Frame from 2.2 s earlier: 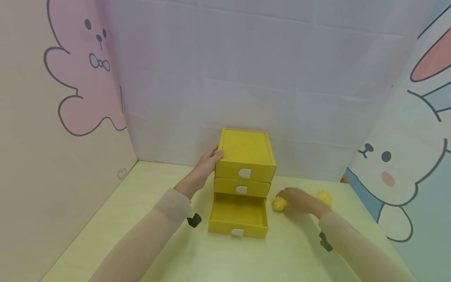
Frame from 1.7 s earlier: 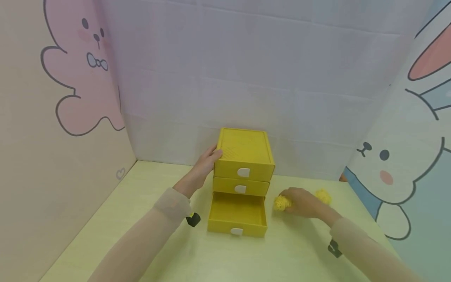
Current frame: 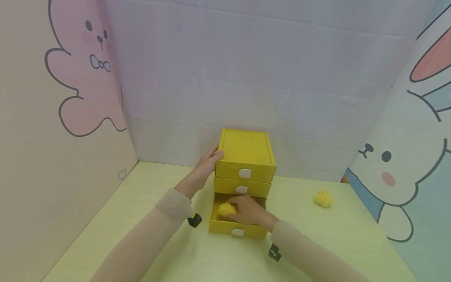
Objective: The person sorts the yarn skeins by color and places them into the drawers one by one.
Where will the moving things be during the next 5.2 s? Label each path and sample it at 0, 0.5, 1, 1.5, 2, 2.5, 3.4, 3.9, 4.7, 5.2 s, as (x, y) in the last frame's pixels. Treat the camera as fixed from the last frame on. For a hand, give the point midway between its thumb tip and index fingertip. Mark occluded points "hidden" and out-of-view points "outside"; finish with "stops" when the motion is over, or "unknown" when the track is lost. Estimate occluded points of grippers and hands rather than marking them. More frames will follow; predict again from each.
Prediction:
yellow yarn skein: (324, 199) (324, 199) (324, 199) (324, 199) (324, 199) (324, 199) (324, 199) (323, 197) (319, 198) (312, 198)
right hand: (225, 212) (220, 212) (220, 213) (226, 212) (242, 209) (271, 207) (313, 195) (318, 194) (316, 198) (306, 199)

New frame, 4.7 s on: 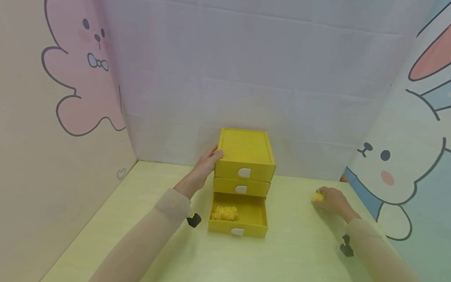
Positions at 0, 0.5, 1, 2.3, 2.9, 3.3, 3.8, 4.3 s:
yellow yarn skein: (319, 197) (311, 198) (293, 199) (255, 207) (248, 213) stops
right hand: (315, 197) (305, 199) (287, 199) (251, 209) (243, 213) (240, 215) (243, 213) (259, 208)

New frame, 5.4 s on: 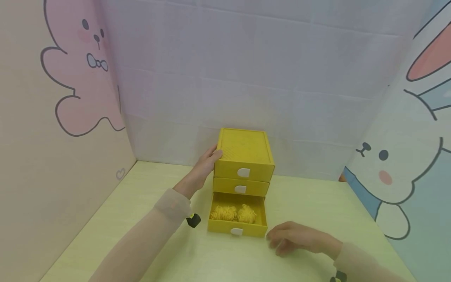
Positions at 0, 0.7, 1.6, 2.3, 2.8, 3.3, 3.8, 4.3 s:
yellow yarn skein: (224, 213) (224, 213) (225, 212) (226, 209) (225, 202) hidden hidden hidden
yellow yarn skein: (247, 214) (247, 214) (247, 213) (248, 209) (246, 204) hidden hidden hidden
yellow drawer with white handle: (237, 217) (237, 217) (238, 216) (239, 213) (238, 208) (238, 204) (238, 200) (238, 199)
right hand: (268, 238) (247, 235) (237, 231) (239, 227) (237, 219) (238, 210) (238, 205) (238, 204)

